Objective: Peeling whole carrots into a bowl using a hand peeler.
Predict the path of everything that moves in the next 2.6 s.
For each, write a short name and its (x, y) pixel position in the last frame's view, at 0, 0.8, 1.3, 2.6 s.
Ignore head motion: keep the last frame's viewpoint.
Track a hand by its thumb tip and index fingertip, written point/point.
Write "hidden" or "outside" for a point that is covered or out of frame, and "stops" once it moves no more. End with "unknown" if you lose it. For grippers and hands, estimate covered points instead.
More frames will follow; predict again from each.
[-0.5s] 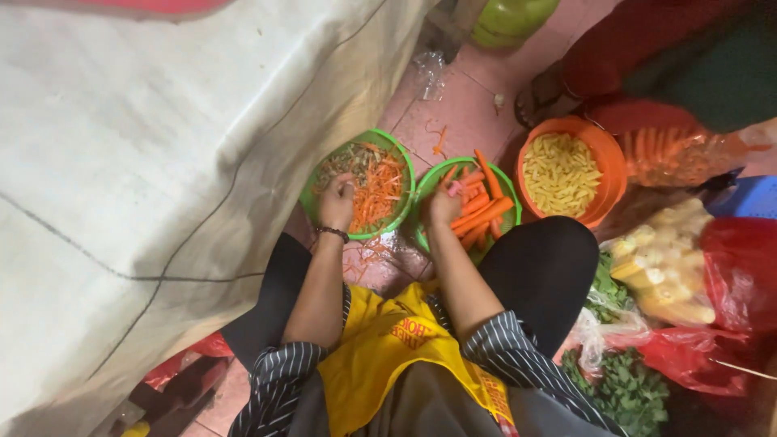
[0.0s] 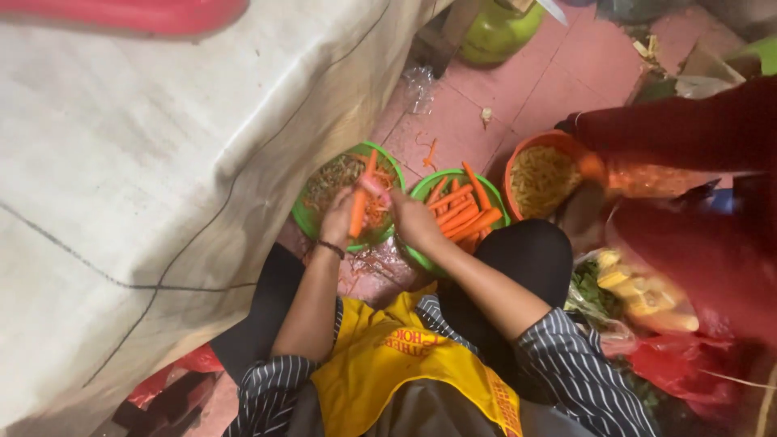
pink hand peeler: (375, 188) (396, 151) (384, 167) (371, 179)
left hand: (352, 191)/(359, 187) (351, 203)/(362, 196) (344, 203)/(352, 190) (346, 207)/(349, 191)
right hand: (389, 201)/(391, 199) (409, 168)/(410, 167) (396, 186)/(397, 182) (382, 193)/(385, 185)

